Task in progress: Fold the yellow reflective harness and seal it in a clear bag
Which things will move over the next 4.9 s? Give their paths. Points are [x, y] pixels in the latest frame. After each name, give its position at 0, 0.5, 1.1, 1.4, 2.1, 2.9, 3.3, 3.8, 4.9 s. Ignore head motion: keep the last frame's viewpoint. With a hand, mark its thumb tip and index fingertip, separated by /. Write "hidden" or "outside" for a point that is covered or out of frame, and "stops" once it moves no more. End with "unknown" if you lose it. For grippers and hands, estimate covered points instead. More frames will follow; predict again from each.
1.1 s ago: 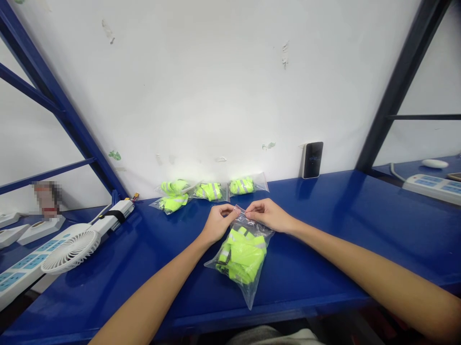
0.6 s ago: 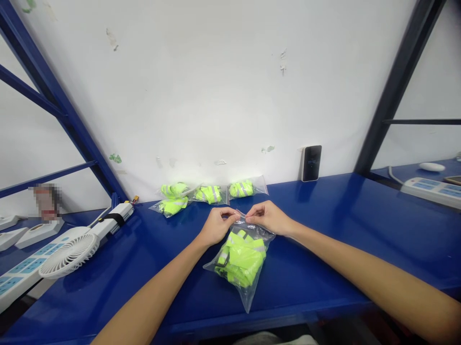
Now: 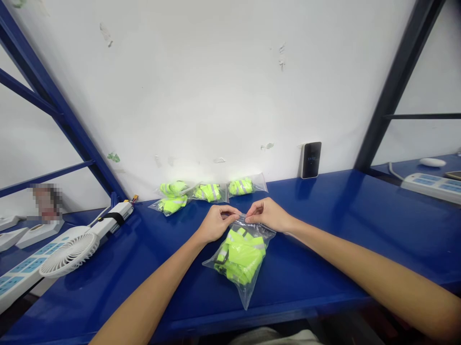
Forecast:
clear bag with yellow reflective harness: [240, 255] [241, 254] [241, 256] [241, 255] [240, 254] [236, 248] [232, 244] [236, 238] [239, 239]
left hand: [241, 216]/[242, 217] [241, 212]/[241, 216] [241, 212]/[241, 216] [241, 212]/[242, 214] [244, 214]/[242, 219] [228, 206]/[228, 212] [222, 203]/[220, 212] [225, 208]/[225, 214] [230, 209]/[235, 206]
right hand: [244, 222]/[247, 220] [243, 218]/[244, 217] [245, 217]/[246, 220] [243, 215]/[243, 218] [244, 216]/[243, 220] [248, 215]/[250, 219] [253, 213]/[256, 217] [254, 210]/[259, 215] [253, 209]/[245, 209]

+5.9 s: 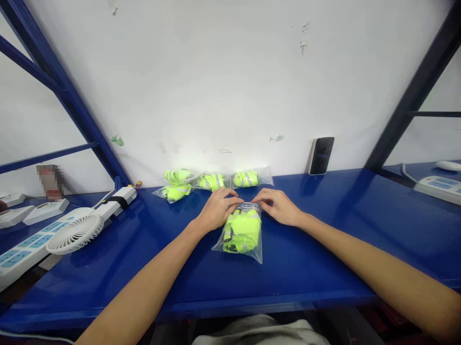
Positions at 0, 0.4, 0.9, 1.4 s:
clear bag with yellow reflective harness: [242, 231] [247, 241] stops
left hand: [239, 204]/[244, 203] [245, 208]/[247, 208] [247, 211]/[249, 211] [248, 213]/[251, 213]
right hand: [260, 202]/[251, 205] [256, 206]/[251, 209] [254, 207]/[256, 215] [255, 213]/[256, 217]

